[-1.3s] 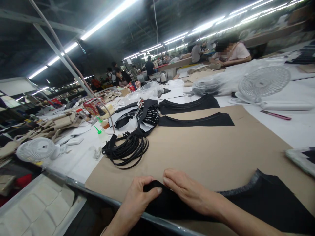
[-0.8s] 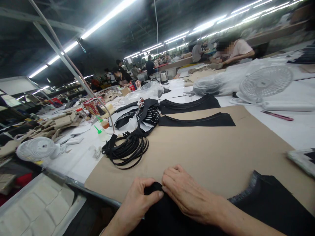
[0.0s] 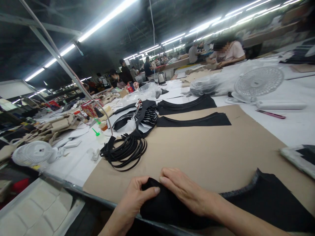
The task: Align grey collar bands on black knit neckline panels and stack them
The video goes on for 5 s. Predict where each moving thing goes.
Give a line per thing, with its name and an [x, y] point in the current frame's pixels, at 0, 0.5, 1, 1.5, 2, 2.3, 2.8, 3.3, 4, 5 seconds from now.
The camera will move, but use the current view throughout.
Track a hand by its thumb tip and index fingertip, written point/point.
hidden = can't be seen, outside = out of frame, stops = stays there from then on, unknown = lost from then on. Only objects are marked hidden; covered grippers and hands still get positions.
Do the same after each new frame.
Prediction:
black curved neckline panel: [214, 211] [210, 203] [209, 202] [210, 201] [209, 202] [209, 202] [209, 205] [210, 206] [218, 207] [217, 205]
left hand: [162, 189]/[160, 193] [151, 183]/[150, 177] [165, 187]/[174, 187] [166, 188]/[175, 190] [168, 195]/[179, 188] [168, 195]/[182, 190] [175, 198]/[188, 191] [182, 200]/[193, 196] [195, 202]/[209, 195] [216, 212]/[223, 197]
right hand: [164, 179]/[165, 190] [180, 196]/[174, 191] [181, 191]/[177, 190] [183, 192]/[181, 195] [192, 194]/[189, 199] [199, 195]/[197, 202] [210, 197]/[208, 204] [220, 198]/[220, 204] [231, 198]/[234, 206] [238, 199]/[240, 200]

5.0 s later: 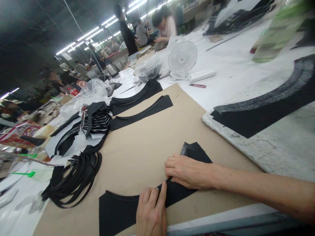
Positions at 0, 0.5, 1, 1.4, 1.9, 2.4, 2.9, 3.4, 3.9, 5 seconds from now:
black curved neckline panel: [157, 197] [158, 195] [156, 198] [155, 201] [154, 200] [152, 200] [154, 201] stops
left hand: [160, 201]/[164, 183] [165, 198]/[169, 180] [155, 196]/[162, 185] [164, 189]/[175, 179] [169, 197]/[174, 181] [170, 195]/[177, 180] [174, 190]/[182, 174] [174, 188]/[186, 171] [179, 185]/[189, 169] [183, 184]/[194, 167]
right hand: [172, 180]/[174, 181] [176, 180]/[179, 181] [180, 183]/[175, 179] [182, 179]/[177, 180] [183, 178]/[187, 180] [187, 178]/[188, 175] [191, 175]/[190, 172] [195, 170]/[194, 170] [200, 166]/[197, 169] [207, 158]/[195, 158]

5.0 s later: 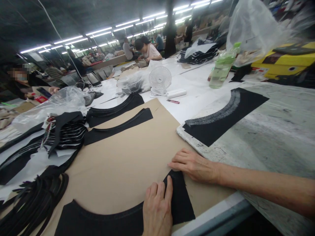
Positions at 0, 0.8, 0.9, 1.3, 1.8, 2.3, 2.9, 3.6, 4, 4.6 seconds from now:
black curved neckline panel: [129, 224] [124, 230] [124, 231] [125, 228] [123, 228] [126, 225] [126, 224] [127, 224] [124, 227] [127, 228]
left hand: [160, 196]/[169, 177] [160, 207]/[165, 187] [160, 209]/[166, 190] [162, 213]/[166, 192] [128, 232]/[130, 211] [142, 235]/[138, 210] outside/[114, 215] outside/[115, 215] [137, 221]/[140, 202] [120, 234]/[116, 211]
right hand: [179, 166]/[169, 168] [182, 180]/[165, 173] [178, 187]/[163, 177] [175, 197]/[159, 185] [161, 213]/[144, 200] [165, 217]/[149, 197] [163, 216]/[147, 197] [164, 216]/[146, 203] [163, 215]/[148, 196] [163, 215]/[149, 195]

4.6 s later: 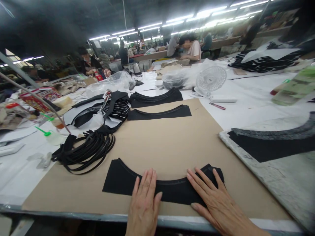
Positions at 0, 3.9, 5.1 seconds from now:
black curved neckline panel: [164, 191] [160, 116] [160, 116]
black curved neckline panel: [285, 145] [285, 145] [295, 142]
left hand: [158, 193]/[158, 175] [176, 128]/[179, 124] [231, 135]/[236, 128]
right hand: [195, 200]/[186, 177] [287, 156]/[278, 145] [266, 142]/[259, 143]

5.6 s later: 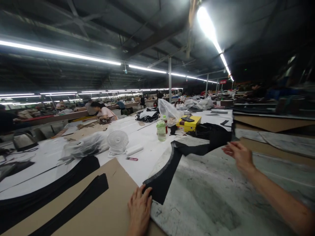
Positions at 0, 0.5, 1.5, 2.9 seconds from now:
black curved neckline panel: [203, 149] [191, 170] outside hidden
left hand: [148, 197]/[151, 189] [148, 199]/[151, 190] outside unknown

